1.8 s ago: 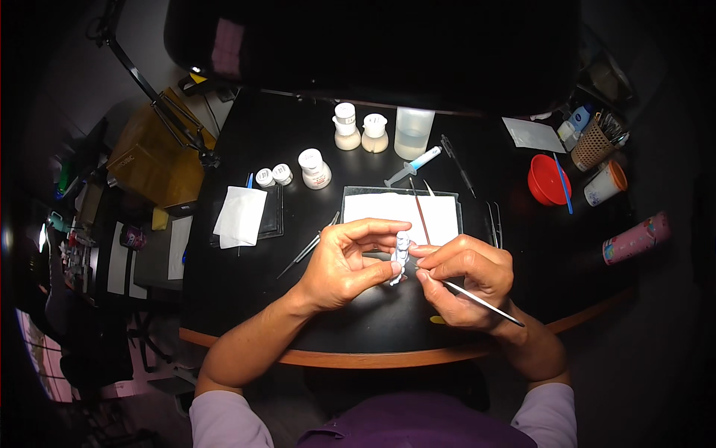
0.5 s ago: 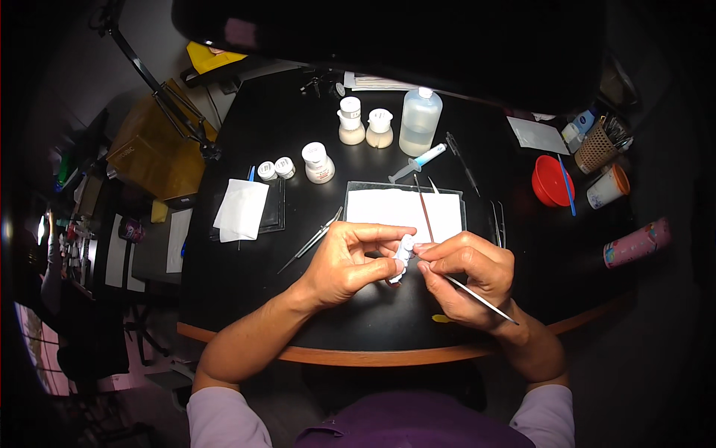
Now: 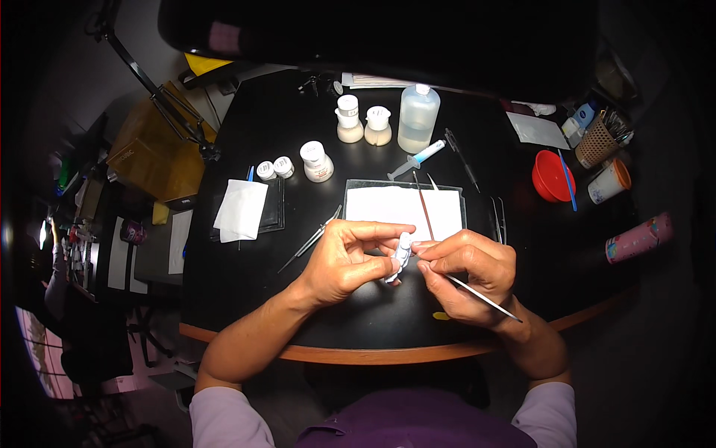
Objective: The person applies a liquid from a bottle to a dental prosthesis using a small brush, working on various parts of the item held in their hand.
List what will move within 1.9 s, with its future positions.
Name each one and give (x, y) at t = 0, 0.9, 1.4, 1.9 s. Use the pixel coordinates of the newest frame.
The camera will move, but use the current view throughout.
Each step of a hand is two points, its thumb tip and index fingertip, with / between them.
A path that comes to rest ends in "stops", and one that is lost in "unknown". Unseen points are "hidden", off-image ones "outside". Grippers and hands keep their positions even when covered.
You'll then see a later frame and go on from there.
pale blue dental model: (401, 255) (402, 254) (400, 251) (393, 221)
thin silver-handled brush tool: (467, 287) (467, 288) (467, 295) (462, 260)
left hand: (395, 264)/(411, 231) (397, 262)/(412, 229) (396, 259)/(411, 222) (379, 226)/(389, 197)
right hand: (425, 265)/(436, 268) (424, 266)/(437, 268) (424, 268)/(437, 273) (418, 248)/(430, 247)

